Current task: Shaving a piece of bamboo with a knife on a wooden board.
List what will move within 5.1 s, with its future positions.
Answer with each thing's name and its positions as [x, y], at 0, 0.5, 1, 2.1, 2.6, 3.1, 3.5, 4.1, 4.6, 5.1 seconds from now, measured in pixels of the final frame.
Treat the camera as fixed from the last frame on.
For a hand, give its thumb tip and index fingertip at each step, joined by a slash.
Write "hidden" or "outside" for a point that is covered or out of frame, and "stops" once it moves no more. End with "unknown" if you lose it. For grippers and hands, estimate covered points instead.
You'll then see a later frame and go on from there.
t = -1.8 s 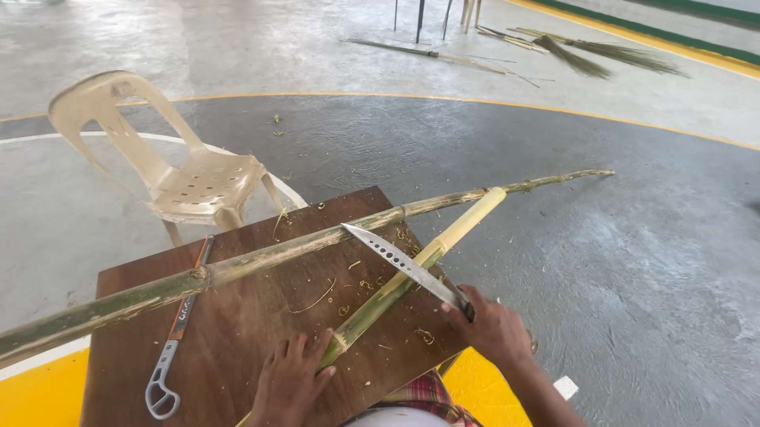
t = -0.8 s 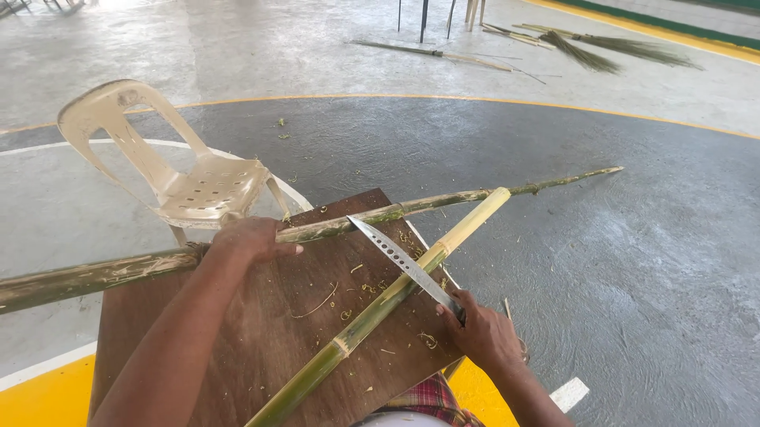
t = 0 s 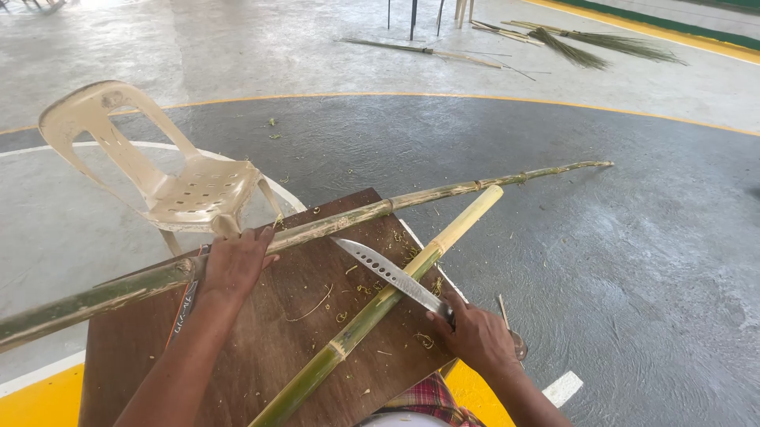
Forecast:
large knife with perforated blade: [406, 283] [404, 284] [439, 263] [436, 254] [486, 235] [447, 258] [443, 271] [473, 240] [440, 225] [439, 239]
short, partly shaved bamboo piece: [385, 300] [385, 300] [403, 296] [415, 284] [412, 291] [414, 287] [412, 293] [411, 293] [404, 287] [391, 297]
left hand: [276, 262]/[262, 234] [299, 364]/[281, 312] [335, 399]/[319, 363] [350, 389]/[329, 367] [344, 396]/[324, 372] [345, 396]/[327, 367] [344, 398]/[327, 368] [347, 395]/[326, 368] [353, 383]/[323, 371] [361, 359]/[333, 359]
right hand: [431, 318]/[446, 297] [431, 315]/[448, 294] [468, 295]/[487, 301] [473, 276]/[486, 279] [502, 259]/[514, 271] [488, 279]/[499, 288] [486, 286]/[504, 297] [498, 263]/[509, 275] [466, 254]/[482, 263] [471, 264]/[486, 275]

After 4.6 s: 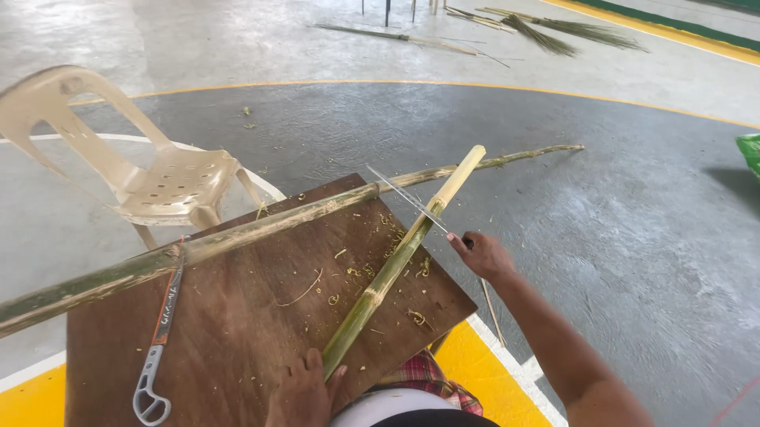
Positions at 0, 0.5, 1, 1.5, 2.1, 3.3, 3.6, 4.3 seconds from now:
large knife with perforated blade: [422, 210] [421, 224] [399, 259] [404, 245] [441, 196] [428, 227] [401, 253] [506, 212]
short, partly shaved bamboo piece: [389, 273] [376, 283] [384, 274] [383, 278] [385, 277] [380, 287] [380, 283] [393, 267]
left hand: [343, 369]/[312, 360] [350, 345]/[321, 347] [349, 345]/[321, 341] [349, 350]/[322, 341] [348, 353]/[321, 343] [348, 357]/[321, 352] [345, 357]/[319, 348] [343, 357]/[318, 338]
right hand: [448, 237]/[463, 246] [453, 247]/[468, 258] [437, 275]/[456, 275] [441, 259]/[456, 267] [466, 221]/[479, 234] [455, 244]/[470, 260] [439, 268]/[452, 266] [510, 220]/[502, 245]

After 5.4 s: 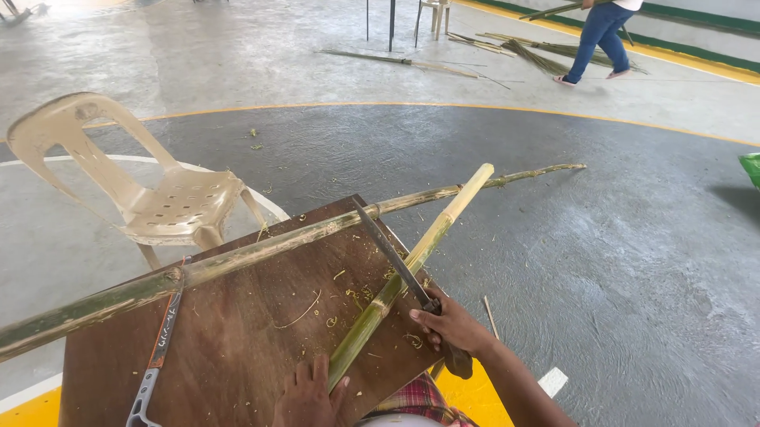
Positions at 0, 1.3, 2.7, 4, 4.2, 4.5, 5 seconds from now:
large knife with perforated blade: [406, 276] [430, 262] [467, 239] [452, 241] [427, 255] [471, 238] [436, 264]
short, partly shaved bamboo piece: [393, 287] [394, 302] [398, 302] [399, 304] stops
left hand: [345, 382]/[322, 355] [358, 373]/[333, 368] [361, 375]/[336, 370] [361, 380]/[336, 367] [362, 379]/[339, 366] [362, 384]/[338, 370] [362, 385]/[339, 363]
right hand: [413, 313]/[422, 290] [457, 304]/[469, 277] [486, 265]/[500, 272] [477, 263]/[491, 268] [460, 271]/[478, 283] [484, 255]/[499, 270] [472, 285]/[489, 292]

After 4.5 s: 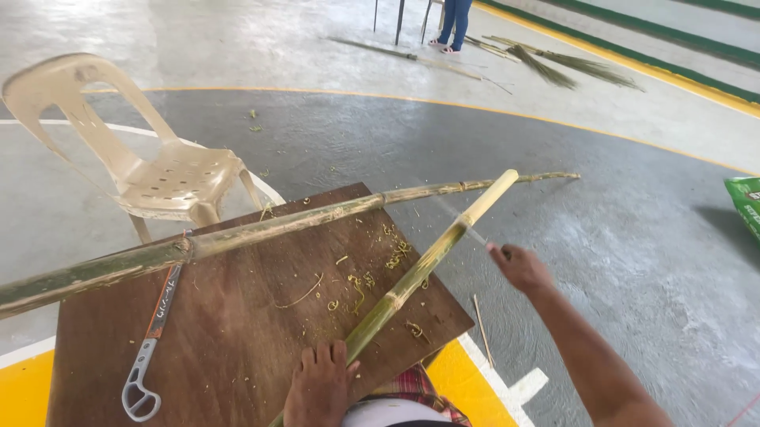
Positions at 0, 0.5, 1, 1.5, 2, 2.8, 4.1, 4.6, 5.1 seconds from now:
large knife with perforated blade: [471, 231] [435, 254] [415, 263] [410, 280] [414, 275] [430, 240] [427, 251] [407, 267] [416, 262]
left hand: [357, 366]/[334, 351] [356, 368]/[335, 345] [360, 367]/[336, 341] [361, 366]/[338, 345] [357, 357]/[329, 345] [352, 348]/[325, 344] [353, 360]/[326, 347] stops
right hand: [484, 249]/[496, 265] [470, 277]/[485, 285] [462, 277]/[479, 293] [455, 292]/[472, 294] [454, 286]/[470, 287] [454, 258]/[467, 267] [471, 266]/[484, 277] [453, 279]/[468, 287] [455, 285]/[468, 283]

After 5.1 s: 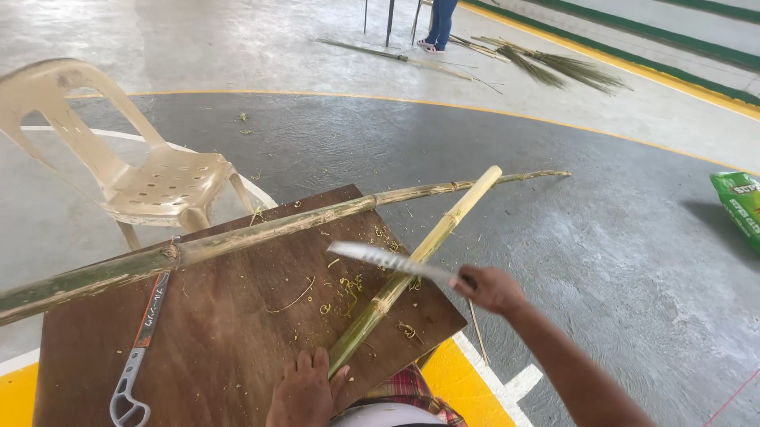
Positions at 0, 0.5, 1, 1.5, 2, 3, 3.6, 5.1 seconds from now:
large knife with perforated blade: [408, 266] [418, 264] [440, 240] [459, 233] [460, 235] [408, 277] [451, 237] [455, 222]
left hand: [346, 368]/[319, 356] [345, 374]/[322, 352] [343, 369]/[320, 355] [343, 368]/[319, 356] [344, 368]/[319, 352] [350, 379]/[328, 335] [341, 382]/[332, 331] [329, 372]/[309, 353]
right hand: [448, 288]/[461, 285] [458, 291]/[473, 295] [469, 261]/[480, 272] [477, 256]/[490, 270] [478, 258]/[486, 267] [452, 288]/[466, 293] [474, 259]/[488, 271] [477, 246]/[491, 264]

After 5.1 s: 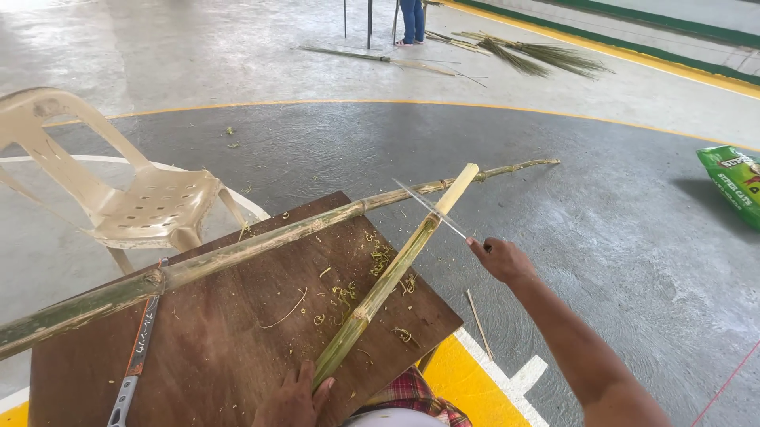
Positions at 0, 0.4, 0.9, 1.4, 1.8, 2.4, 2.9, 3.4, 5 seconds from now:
large knife with perforated blade: [444, 219] [437, 226] [449, 217] [410, 248] [414, 242] [452, 238] [448, 252] [463, 270] [449, 276]
short, partly shaved bamboo piece: [376, 295] [378, 296] [378, 299] [377, 299] [374, 301] [372, 306] [425, 293] [451, 296] [500, 284]
left hand: [328, 380]/[307, 363] [332, 381]/[311, 361] [333, 385]/[312, 361] [324, 390]/[306, 368] [321, 399]/[303, 377] [315, 406]/[295, 381] [350, 403]/[336, 388] [362, 404]/[345, 382] [411, 142]/[415, 92]
right hand: [468, 242]/[483, 258] [461, 246]/[477, 264] [470, 238]/[485, 256] [449, 260]/[469, 277] [447, 262]/[466, 275] [461, 266]/[449, 268] [437, 306]/[439, 293] [483, 311]/[457, 309] [482, 336]/[451, 326]

